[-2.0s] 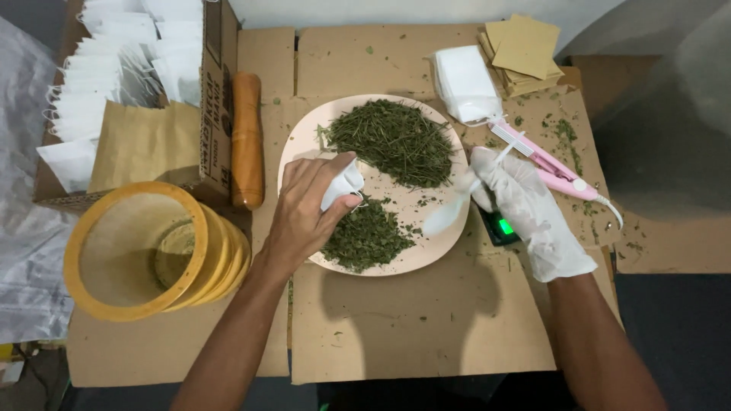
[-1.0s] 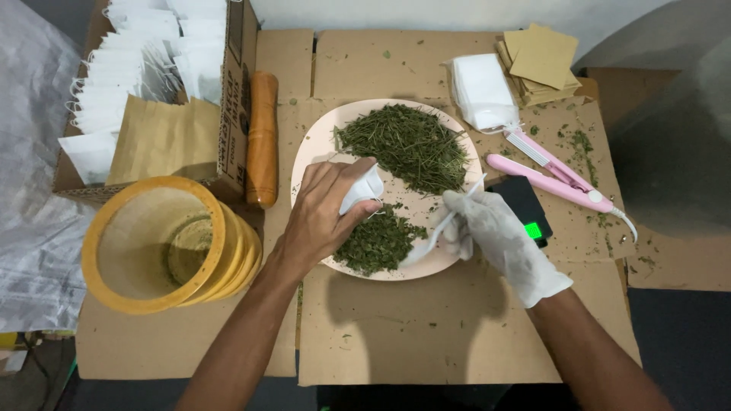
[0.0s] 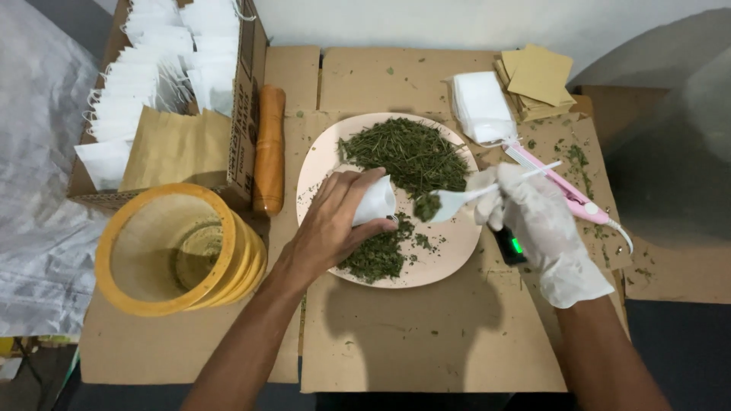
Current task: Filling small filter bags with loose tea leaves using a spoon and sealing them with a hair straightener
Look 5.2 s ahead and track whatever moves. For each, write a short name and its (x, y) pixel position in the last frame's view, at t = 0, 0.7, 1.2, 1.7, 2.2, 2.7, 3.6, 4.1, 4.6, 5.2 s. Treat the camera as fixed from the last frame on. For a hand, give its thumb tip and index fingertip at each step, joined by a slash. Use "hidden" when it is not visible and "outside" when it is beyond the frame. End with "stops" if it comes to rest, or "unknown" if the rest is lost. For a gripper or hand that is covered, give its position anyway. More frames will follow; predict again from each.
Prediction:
white plastic spoon: (482, 191) (411, 189) (474, 175) (447, 197) (447, 214) (434, 210) (480, 180) (439, 193) (412, 203) (442, 203)
right hand: (498, 173)/(485, 179) (407, 178)/(397, 180) (497, 155)/(473, 173) (464, 178)/(450, 192) (457, 187)/(443, 206) (436, 194)/(427, 204) (509, 151)/(477, 164) (456, 178)/(439, 184) (423, 198)/(423, 204) (456, 191)/(442, 199)

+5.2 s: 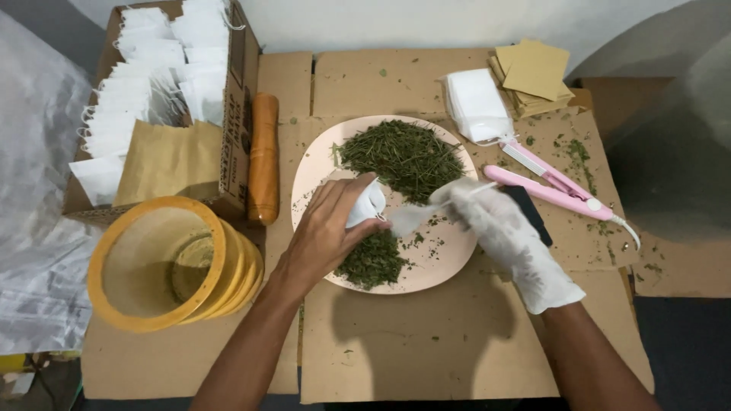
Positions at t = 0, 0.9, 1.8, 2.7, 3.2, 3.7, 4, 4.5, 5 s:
white plastic spoon: (440, 205) (423, 228) (404, 246) (440, 215) (467, 195) (418, 197) (427, 200) (445, 201) (434, 221)
left hand: (388, 226)/(376, 176) (386, 222)/(374, 175) (385, 218)/(375, 172) (384, 219)/(376, 171) (385, 223)/(375, 175) (395, 231)/(388, 182) (386, 222)/(377, 179) (375, 213)/(369, 176) (377, 217)/(371, 177)
right hand: (453, 193)/(439, 201) (439, 213)/(425, 219) (414, 226)/(400, 243) (449, 195)/(436, 210) (489, 169)/(460, 188) (418, 182)/(405, 189) (431, 197)/(429, 197) (454, 190)/(446, 203) (449, 204)/(435, 216)

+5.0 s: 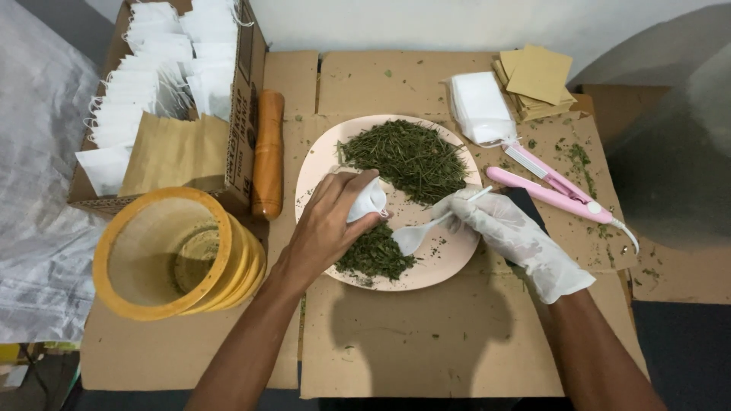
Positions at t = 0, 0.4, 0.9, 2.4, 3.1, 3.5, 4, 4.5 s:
white plastic spoon: (437, 220) (459, 201) (439, 180) (443, 199) (428, 186) (473, 197) (478, 200) (402, 209)
left hand: (381, 214)/(375, 175) (382, 213)/(368, 163) (387, 220)/(379, 171) (381, 216)/(368, 166) (393, 225)/(382, 178) (384, 215)/(373, 172) stops
right hand: (452, 204)/(438, 215) (477, 181)/(460, 191) (449, 162)/(434, 172) (465, 177)/(446, 188) (434, 172)/(418, 184) (480, 183)/(467, 199) (505, 192)/(483, 192) (410, 214)/(411, 200)

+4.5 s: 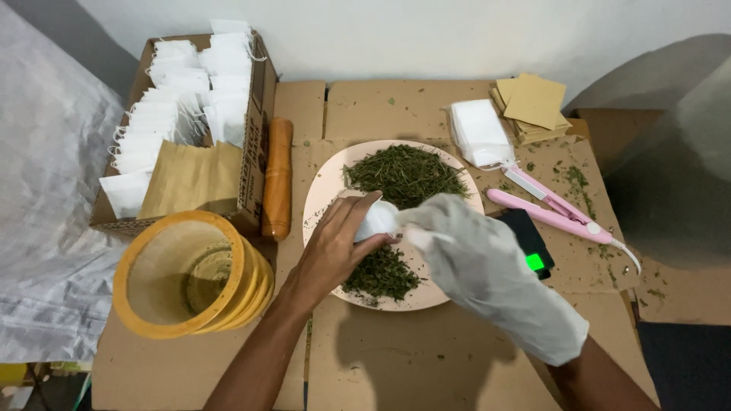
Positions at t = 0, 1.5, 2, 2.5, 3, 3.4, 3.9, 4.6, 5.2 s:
white plastic spoon: (405, 228) (440, 273) stops
white filter bag: (375, 221) (401, 219) (412, 218) (399, 218) (402, 222) (412, 225) (411, 222) (400, 233) (396, 233)
left hand: (390, 238)/(381, 195) (383, 225)/(379, 213) (389, 231)/(388, 224) (382, 229)/(384, 220) (384, 230)/(386, 223) (385, 234)/(386, 226) (385, 239)/(390, 232) (387, 236)/(391, 225) (386, 231)/(385, 231)
right hand: (413, 233)/(415, 220) (403, 235)/(410, 202) (394, 236)/(395, 228) (390, 240)/(388, 228) (384, 243)/(384, 225) (397, 252)/(402, 228) (392, 240)/(395, 223) (399, 238)/(404, 225) (406, 235)/(409, 226)

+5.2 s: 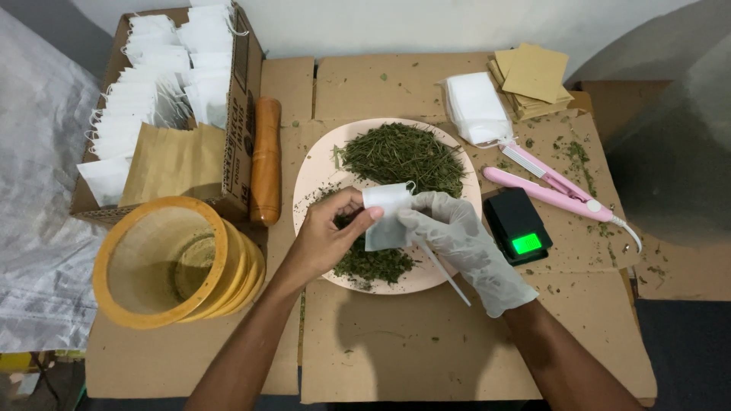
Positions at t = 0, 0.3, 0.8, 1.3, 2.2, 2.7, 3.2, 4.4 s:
white filter bag: (387, 216) (390, 219) (388, 219) (398, 204) (409, 193) (401, 197) (394, 204) (397, 217)
left hand: (377, 215)/(375, 214) (376, 217)/(373, 218) (382, 219)/(375, 220) (375, 209)/(372, 197) (369, 212)/(350, 230) (377, 211)/(373, 204) (376, 215)/(377, 212) (383, 227)/(380, 228)
right hand: (398, 218)/(401, 209) (402, 216)/(403, 213) (393, 218)/(395, 209) (385, 229)/(385, 218) (397, 215)/(395, 208) (382, 228)/(382, 211) (386, 217)/(385, 207) (401, 204)/(407, 171)

